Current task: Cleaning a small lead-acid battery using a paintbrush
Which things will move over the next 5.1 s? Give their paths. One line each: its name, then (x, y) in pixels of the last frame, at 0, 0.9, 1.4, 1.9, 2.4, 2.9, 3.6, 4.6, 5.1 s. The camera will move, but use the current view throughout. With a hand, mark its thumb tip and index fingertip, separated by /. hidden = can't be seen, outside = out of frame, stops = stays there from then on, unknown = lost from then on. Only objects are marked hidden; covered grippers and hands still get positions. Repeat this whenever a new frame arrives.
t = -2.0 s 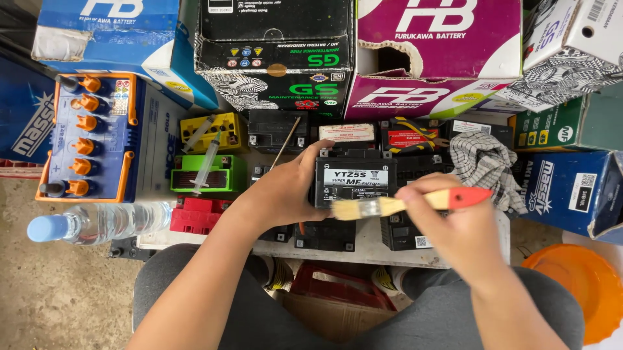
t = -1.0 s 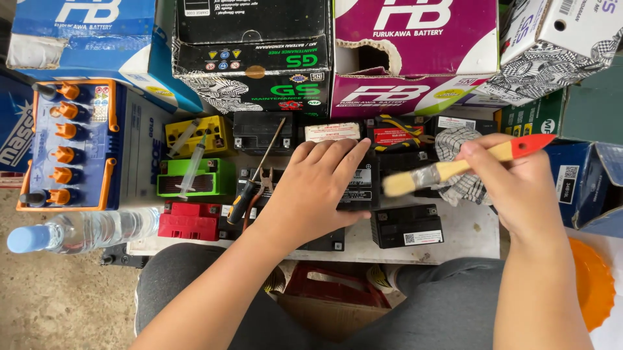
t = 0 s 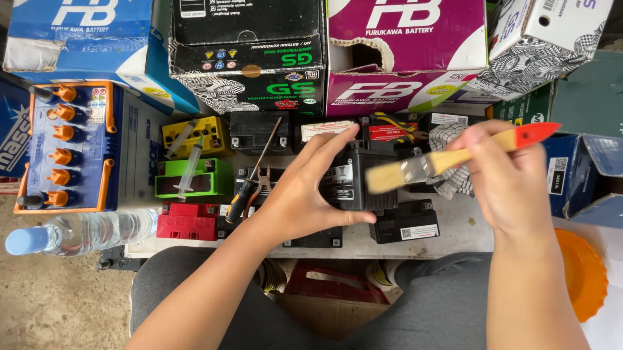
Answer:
wooden paintbrush with red tip: (463, 157) (447, 154) (431, 170) (425, 166) (426, 168) (394, 188) (378, 171) (373, 176) (395, 166)
small black YTZ5S battery: (352, 181) (329, 178) (325, 178) stops
left hand: (370, 224)/(354, 127) (331, 219)/(317, 142) (324, 218)/(309, 143) (325, 221)/(310, 143) (325, 225)/(309, 128) (318, 222)/(312, 131) (327, 223)/(314, 135) (327, 222)/(317, 139) (327, 222)/(316, 134)
right hand: (471, 134)/(464, 139) (457, 142)/(446, 140) (426, 161)/(418, 161) (424, 153)/(415, 159) (434, 154)/(419, 156) (391, 178)/(383, 181) (373, 174)/(369, 165) (363, 185)/(360, 174) (387, 169)/(380, 159)

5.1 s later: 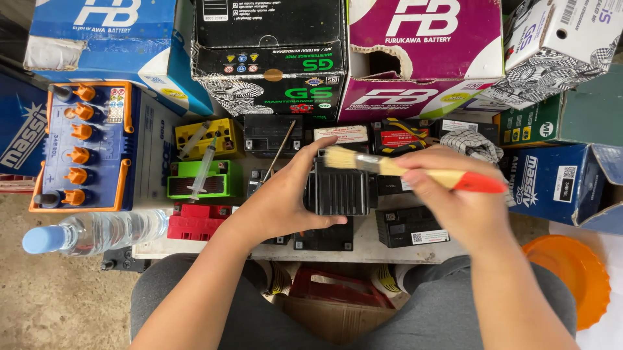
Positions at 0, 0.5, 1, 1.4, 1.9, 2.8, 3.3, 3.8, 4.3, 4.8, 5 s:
wooden paintbrush with red tip: (414, 171) (439, 166) (442, 166) (382, 183) (456, 150) (400, 173) (391, 185) (441, 165) (440, 149) (420, 159) (439, 149)
left hand: (343, 225)/(334, 138) (343, 225)/(332, 139) (343, 225)/(332, 139) (342, 226)/(336, 166) (343, 227)/(334, 140) (343, 227)/(331, 138) (342, 226)/(332, 139) (351, 230)/(328, 123) (366, 226)/(360, 133) (365, 225)/(369, 150) (376, 228)/(372, 160)
right hand: (407, 174)/(399, 164) (430, 168)/(421, 161) (433, 167)/(428, 158) (372, 190)/(366, 178) (462, 146)/(444, 142) (394, 172)/(386, 163) (385, 184)/(377, 175) (434, 160)/(432, 160) (442, 137)/(426, 144) (413, 151)/(409, 155) (433, 141)/(428, 142)

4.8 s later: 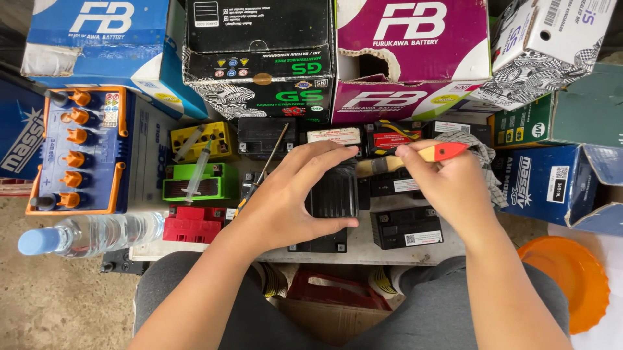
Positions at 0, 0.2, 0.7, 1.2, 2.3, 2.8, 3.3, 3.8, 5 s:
wooden paintbrush with red tip: (411, 159) (429, 150) (445, 147) (416, 161) (409, 168) (456, 159) (433, 160) (408, 166) (413, 178)
small black YTZ5S battery: (334, 187) (339, 188) (348, 188) (334, 188) (346, 193) (350, 190) (345, 188) (340, 189) (339, 187)
left hand: (354, 225)/(356, 151) (364, 228)/(359, 160) (363, 233)/(347, 138) (322, 231)/(317, 148) (328, 233)/(324, 160) (329, 228)/(326, 158) (325, 227)/(330, 152) (317, 226)/(325, 159) (330, 209)/(329, 155)
right hand: (404, 152)/(400, 156) (422, 142)/(418, 143) (458, 131)/(444, 142) (416, 147)/(405, 153) (411, 162)/(399, 160) (450, 144)/(441, 154) (428, 150)/(419, 149) (404, 160)/(398, 157) (413, 171)/(403, 172)

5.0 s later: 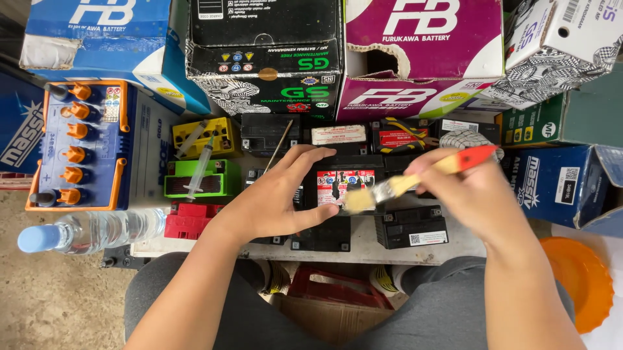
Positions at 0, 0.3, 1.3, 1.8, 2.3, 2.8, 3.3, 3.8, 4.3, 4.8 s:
wooden paintbrush with red tip: (420, 178) (445, 172) (421, 169) (431, 172) (441, 168) (447, 157) (451, 153) (454, 151) (449, 157) (443, 170)
right hand: (419, 170)/(409, 172) (439, 161)/(430, 166) (421, 158)/(411, 160) (429, 160)/(420, 165) (440, 157)/(431, 157) (447, 145)/(439, 145) (454, 139)/(443, 142) (457, 136)/(447, 140) (448, 145)/(439, 146) (440, 161)/(432, 163)

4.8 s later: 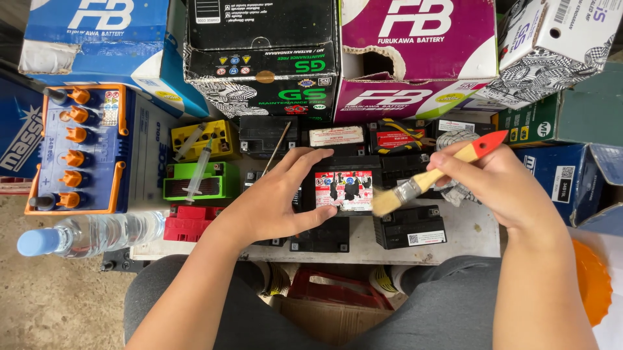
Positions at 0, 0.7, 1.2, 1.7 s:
wooden paintbrush with red tip: (440, 170) (448, 155) (445, 166) (433, 180)
right hand: (437, 161)/(429, 164) (446, 144)/(438, 143) (436, 157)/(431, 161) (427, 172)/(417, 181)

